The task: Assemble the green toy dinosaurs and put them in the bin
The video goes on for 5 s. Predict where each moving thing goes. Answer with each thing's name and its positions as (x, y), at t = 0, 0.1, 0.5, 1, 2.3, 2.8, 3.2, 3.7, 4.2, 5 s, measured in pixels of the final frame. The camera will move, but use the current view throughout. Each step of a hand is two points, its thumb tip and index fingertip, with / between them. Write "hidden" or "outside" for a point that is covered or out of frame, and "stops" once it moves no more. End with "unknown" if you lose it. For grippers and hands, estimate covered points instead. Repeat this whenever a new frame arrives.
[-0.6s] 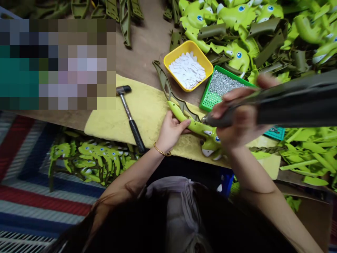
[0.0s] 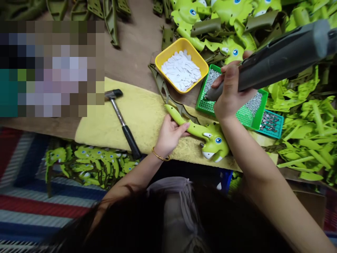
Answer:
dark grey electric screwdriver: (269, 63) (265, 65) (276, 114) (269, 123) (279, 57) (292, 65) (301, 72) (314, 80) (249, 85) (249, 85)
assembled green dinosaur toy: (210, 139) (209, 139) (208, 141) (201, 138) (215, 146) (193, 138) (211, 151) (215, 149) (94, 188) (89, 157)
left hand: (193, 124)/(180, 116) (193, 123)/(180, 116) (193, 123)/(181, 115) (192, 126)/(180, 117) (189, 124)/(180, 121) (187, 124)/(178, 123) (185, 125)/(176, 124) (204, 152)/(203, 138) (89, 212)/(71, 209) (98, 187)/(113, 182)
right hand: (230, 69)/(240, 53) (232, 67)/(243, 50) (240, 129)/(263, 95) (209, 139)/(230, 101) (251, 54)/(250, 48) unknown

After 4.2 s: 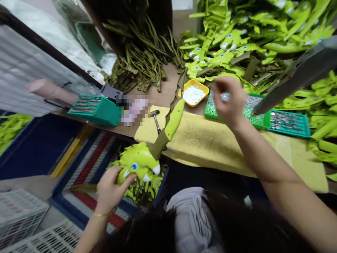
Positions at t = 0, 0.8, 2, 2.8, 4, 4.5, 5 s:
assembled green dinosaur toy: (139, 162) (143, 132) (140, 131) (147, 163) (157, 157) (103, 179) (147, 179)
black-handled hammer: (157, 124) (157, 124) (159, 131) (188, 138) (172, 145) (182, 138) (193, 131)
left hand: (135, 174)/(128, 171) (144, 144)/(149, 154) (140, 143)/(148, 153) (143, 174)/(134, 182) (155, 168)/(147, 172) (117, 186)/(109, 192) (146, 188)/(143, 190)
right hand: (200, 94)/(198, 89) (190, 95)/(189, 98) (150, 140)/(158, 133) (193, 148)/(190, 137) (186, 158)/(178, 147) unknown

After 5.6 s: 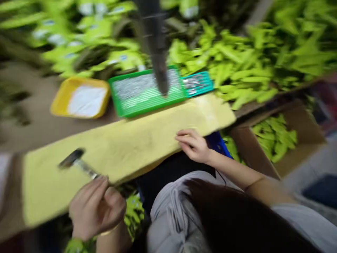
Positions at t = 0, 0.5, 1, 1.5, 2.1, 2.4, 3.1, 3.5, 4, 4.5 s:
hollow green dinosaur half-shell: hidden hidden (295, 128) (183, 116) (180, 116) (176, 115) (177, 115) (177, 115) (176, 117) (179, 117)
left hand: (119, 184)/(115, 178) (167, 138)/(170, 136) (198, 129)/(204, 128) (168, 113)/(162, 112) (167, 115)/(161, 114) (166, 115)/(161, 114) (166, 115)/(162, 114) (167, 115)/(161, 115) (165, 115)/(160, 117) (175, 119)/(161, 117)
right hand: (183, 144)/(176, 141) (255, 129)/(257, 131) (295, 133)/(294, 138) (198, 91)/(195, 91) (195, 91)/(194, 92) (187, 106)/(185, 103) (192, 92)/(192, 92) (190, 93)/(189, 95) (183, 109)/(190, 97) (196, 122)/(197, 116)

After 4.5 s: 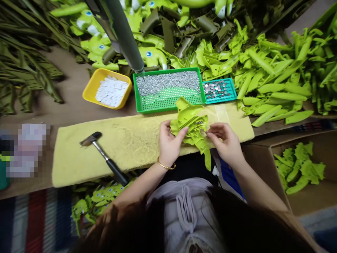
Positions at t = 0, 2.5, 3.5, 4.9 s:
hollow green dinosaur half-shell: (192, 126) hidden (187, 130) (185, 130)
long olive plastic bow limb: hidden (64, 72) (159, 135) (147, 133)
left hand: (187, 129)/(174, 124) (44, 82)/(15, 66) (164, 142)/(164, 127) (168, 143)/(164, 136)

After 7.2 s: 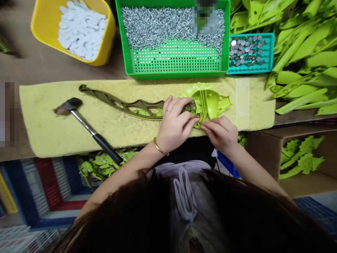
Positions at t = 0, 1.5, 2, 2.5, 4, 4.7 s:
hollow green dinosaur half-shell: (204, 104) hidden (198, 110) (210, 109) hidden hidden
long olive plastic bow limb: (138, 107) (147, 109) (147, 109) (147, 109) (138, 103) (111, 87)
green dinosaur half-shell with blue eye: hidden hidden hidden outside (193, 107) (192, 105)
left hand: (197, 119)/(194, 120) outside unknown

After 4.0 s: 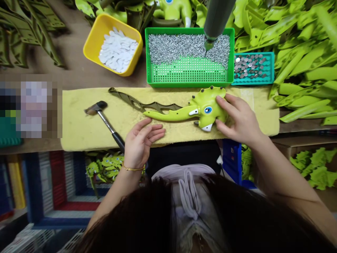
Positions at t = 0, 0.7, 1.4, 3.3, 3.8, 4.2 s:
hollow green dinosaur half-shell: hidden hidden (211, 107) (204, 110) (205, 110) (206, 108)
long olive plastic bow limb: (153, 107) (135, 93) hidden (127, 119) (132, 113) (127, 112)
green dinosaur half-shell with blue eye: (201, 111) (201, 109) (212, 102) (202, 106) (202, 105) (204, 103)
left hand: (155, 126)/(152, 121) (153, 102)/(152, 105) (175, 116)/(178, 103) (198, 121)/(202, 90) (206, 116)/(205, 85) (210, 119)/(208, 89)
right hand: (217, 122)/(215, 98) (232, 102)/(224, 108) (228, 114)/(228, 95) unknown

